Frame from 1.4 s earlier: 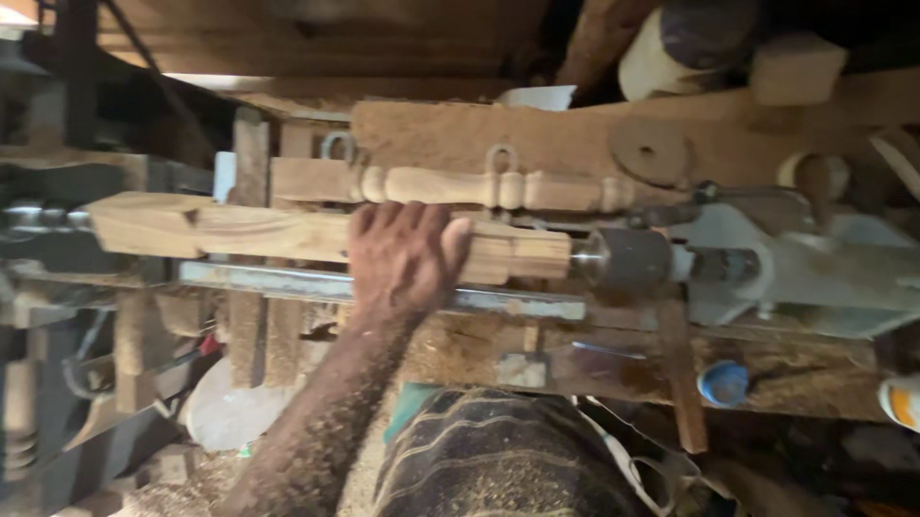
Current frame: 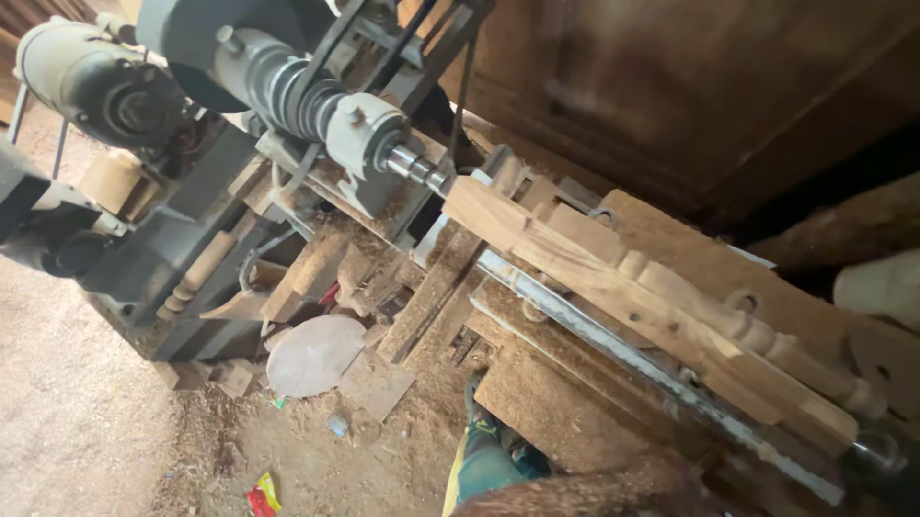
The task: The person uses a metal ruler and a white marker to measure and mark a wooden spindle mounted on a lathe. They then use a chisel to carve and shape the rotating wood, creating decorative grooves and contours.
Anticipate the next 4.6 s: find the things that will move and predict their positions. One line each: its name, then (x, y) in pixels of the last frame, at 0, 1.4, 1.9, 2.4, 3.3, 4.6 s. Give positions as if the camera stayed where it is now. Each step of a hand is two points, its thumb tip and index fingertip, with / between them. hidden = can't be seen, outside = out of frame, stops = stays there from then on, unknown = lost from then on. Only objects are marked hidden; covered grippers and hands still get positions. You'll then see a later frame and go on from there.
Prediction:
long wooden spindle blank: (640, 306) (640, 306) (602, 284) (616, 313) stops
flat metal chisel: hidden (412, 424) (422, 402) (453, 442) (577, 467) outside
left hand: (716, 515)/(685, 491) (396, 433)/(395, 460) (430, 388)/(425, 411) (437, 447)/(437, 470) (548, 477)/(540, 516) (743, 466)/(741, 506)

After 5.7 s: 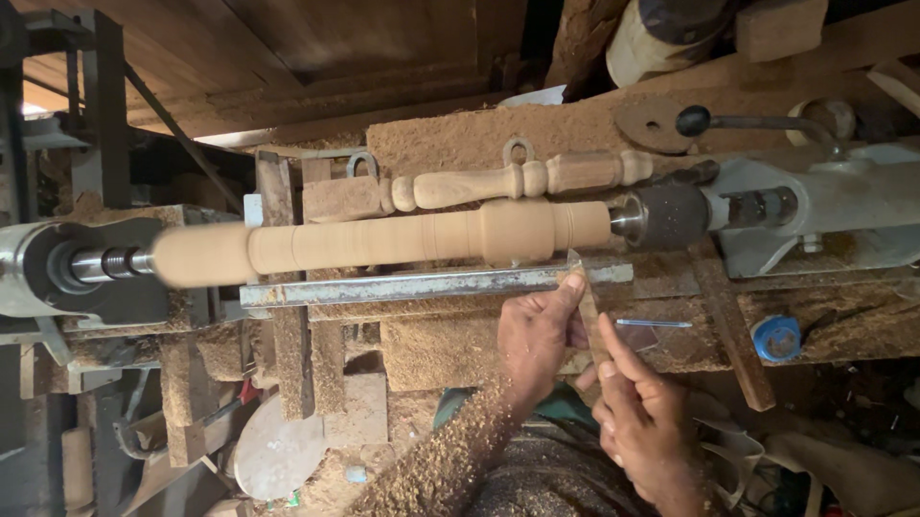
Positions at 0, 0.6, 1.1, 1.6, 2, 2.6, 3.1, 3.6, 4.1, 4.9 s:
flat metal chisel: (594, 330) (599, 327) (590, 331) (582, 332) (582, 330) (583, 332) (579, 333) (569, 348) (498, 340) (585, 337)
left hand: (573, 279)/(586, 315) (574, 277)/(591, 314) (569, 280)/(583, 316) (567, 280)/(575, 326) (567, 280)/(580, 321) (569, 282)/(581, 319) (563, 282)/(579, 321) (566, 315)/(576, 341) (528, 290)/(526, 329) (562, 288)/(579, 308)
right hand: (603, 370)/(602, 320) (617, 365)/(609, 318) (604, 369)/(599, 321) (590, 366)/(591, 324) (593, 368)/(593, 321) (590, 369)/(592, 325) (588, 366)/(591, 321) (566, 372)/(573, 320) (503, 351)/(519, 300) (595, 363)/(592, 316)

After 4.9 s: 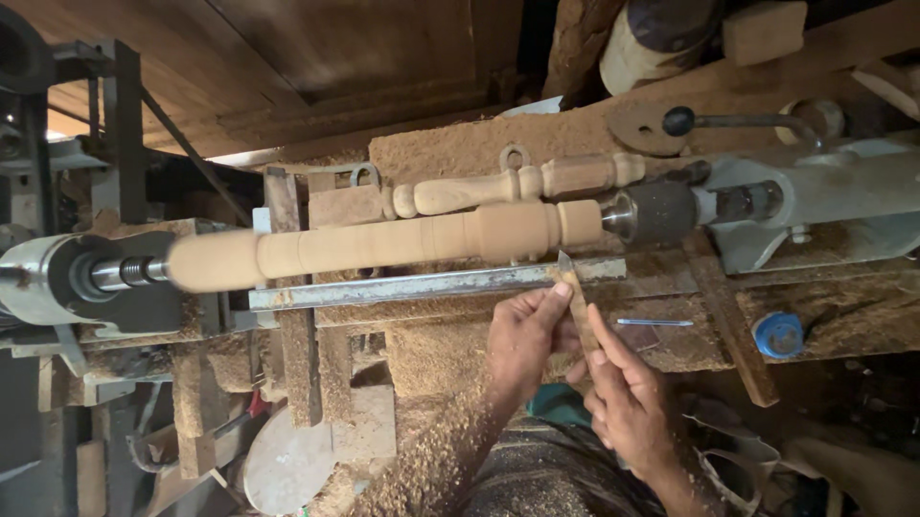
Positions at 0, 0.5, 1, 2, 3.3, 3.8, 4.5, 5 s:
flat metal chisel: (586, 333) (580, 330) (582, 329) (507, 337) (601, 325) (610, 316) (594, 323) (605, 317)
left hand: (562, 286)/(580, 305) (559, 283)/(574, 305) (558, 284)/(576, 310) (528, 293)/(526, 319) (579, 274)/(595, 306) (584, 271)/(603, 302) (572, 274)/(586, 311) (575, 271)/(593, 304)
right hand: (597, 359)/(593, 313) (588, 353)/(587, 307) (588, 350)/(588, 305) (502, 339)/(528, 288) (613, 355)/(611, 312) (627, 346)/(618, 305) (607, 361)/(603, 313) (627, 357)/(618, 312)

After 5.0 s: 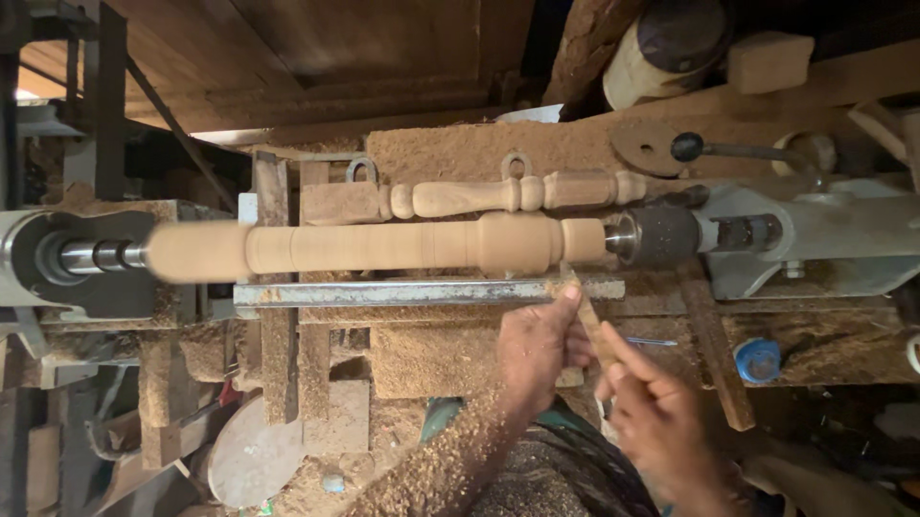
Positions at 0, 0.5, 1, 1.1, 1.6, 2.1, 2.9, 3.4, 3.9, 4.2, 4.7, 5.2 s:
flat metal chisel: (597, 336) (643, 314) (574, 346) (573, 346) (575, 345) (612, 334) (675, 327) (717, 359) (616, 337) (614, 329) (602, 339) (604, 340)
left hand: (571, 288)/(586, 322) (595, 282)/(621, 314) (561, 297)/(569, 329) (558, 297)/(571, 329) (557, 293)/(569, 327) (574, 287)/(596, 320) (654, 319)/(664, 329) (658, 415)/(665, 401) (589, 301)/(602, 320) (586, 289)/(605, 314) (587, 298)/(595, 330) (587, 297)/(598, 327)
right hand: (616, 378)/(609, 331) (675, 332)/(646, 299) (581, 391)/(583, 343) (578, 388)/(582, 340) (578, 386)/(584, 339) (639, 371)/(622, 326) (699, 358)/(685, 322) (715, 411)/(698, 365) (626, 359)/(617, 314) (630, 352)/(617, 307) (609, 365)/(611, 320) (606, 365)/(611, 320)

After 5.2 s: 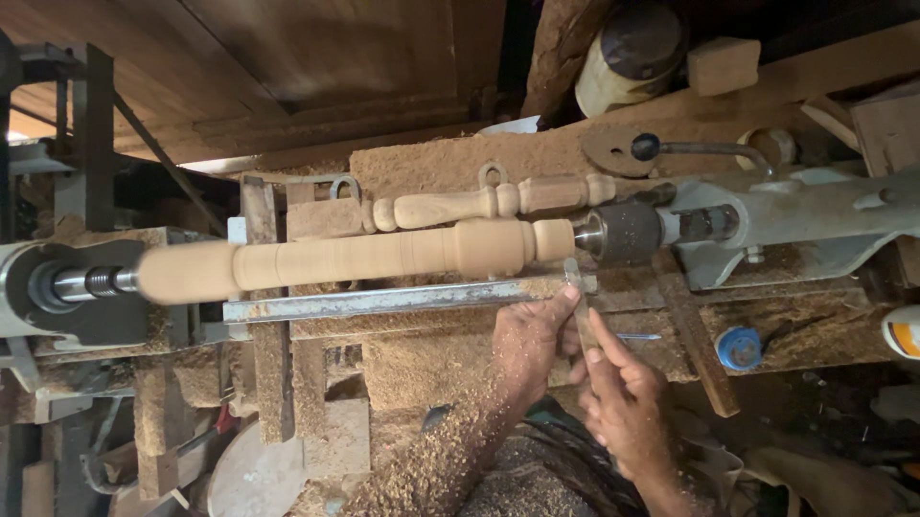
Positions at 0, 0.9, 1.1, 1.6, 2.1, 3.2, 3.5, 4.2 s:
right hand: (590, 358)/(593, 315) (591, 355)/(592, 314) (585, 356)/(591, 315) (608, 347)/(598, 307) (606, 347)/(598, 307) (598, 348)/(595, 306) (608, 344)/(600, 302) (615, 346)/(602, 306)

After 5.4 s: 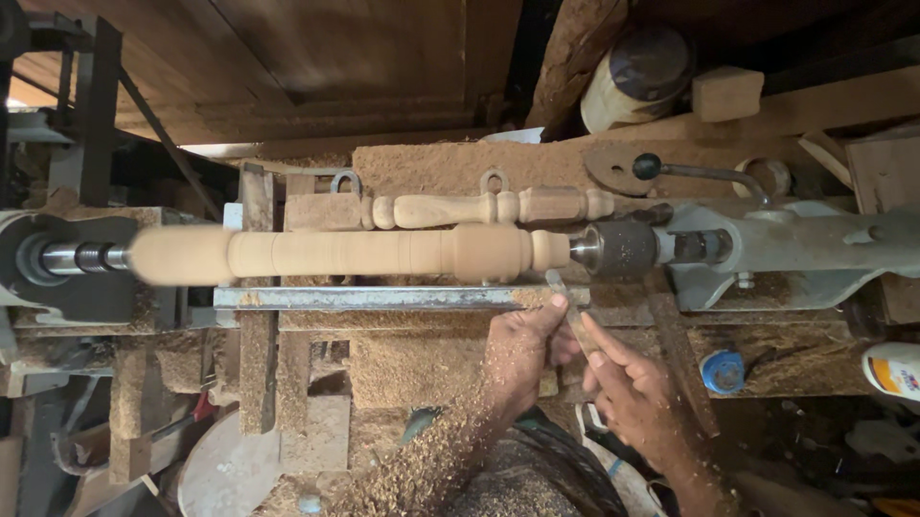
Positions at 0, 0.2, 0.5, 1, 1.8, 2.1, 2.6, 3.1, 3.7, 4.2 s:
right hand: (595, 362)/(588, 321) (599, 359)/(589, 319) (603, 357)/(590, 317) (600, 358)/(590, 316) (586, 367)/(589, 326) (578, 370)/(587, 328) (595, 364)/(589, 324) (603, 355)/(595, 313) (587, 369)/(590, 327) (597, 362)/(593, 319)

